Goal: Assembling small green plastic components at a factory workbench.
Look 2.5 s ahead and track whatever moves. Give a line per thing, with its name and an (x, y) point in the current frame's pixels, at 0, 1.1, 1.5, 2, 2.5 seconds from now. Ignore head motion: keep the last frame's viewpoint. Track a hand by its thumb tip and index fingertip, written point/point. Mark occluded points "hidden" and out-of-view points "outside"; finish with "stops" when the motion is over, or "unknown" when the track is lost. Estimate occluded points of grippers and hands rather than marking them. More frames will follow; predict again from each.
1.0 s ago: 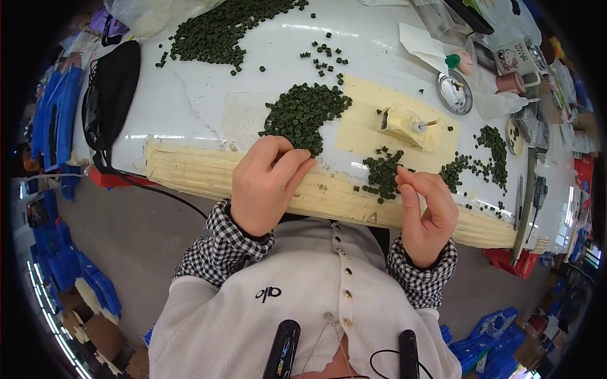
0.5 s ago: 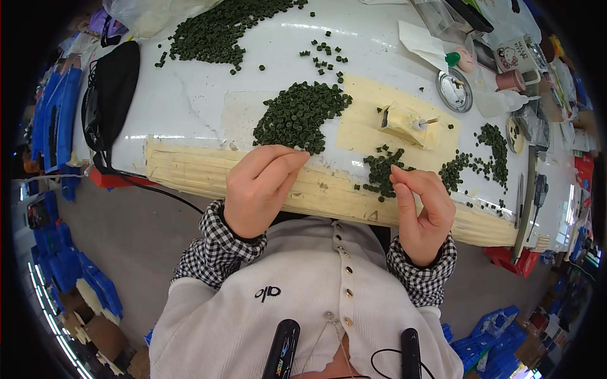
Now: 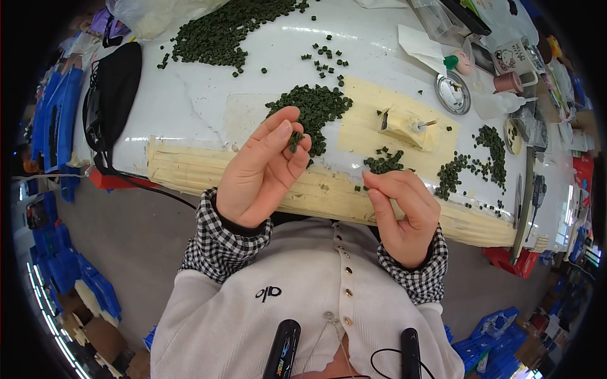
small bunch of green plastic components: (296, 141) (309, 139) (313, 139) (313, 140) (323, 147)
left hand: (278, 128)/(293, 111) (300, 135)/(323, 123) (298, 139)/(315, 124) (296, 140)/(314, 128) (308, 150)/(322, 136)
right hand: (373, 191)/(371, 175) (445, 171)/(450, 169) (443, 171)/(448, 169) (443, 171)/(448, 166) (444, 173)/(450, 170)

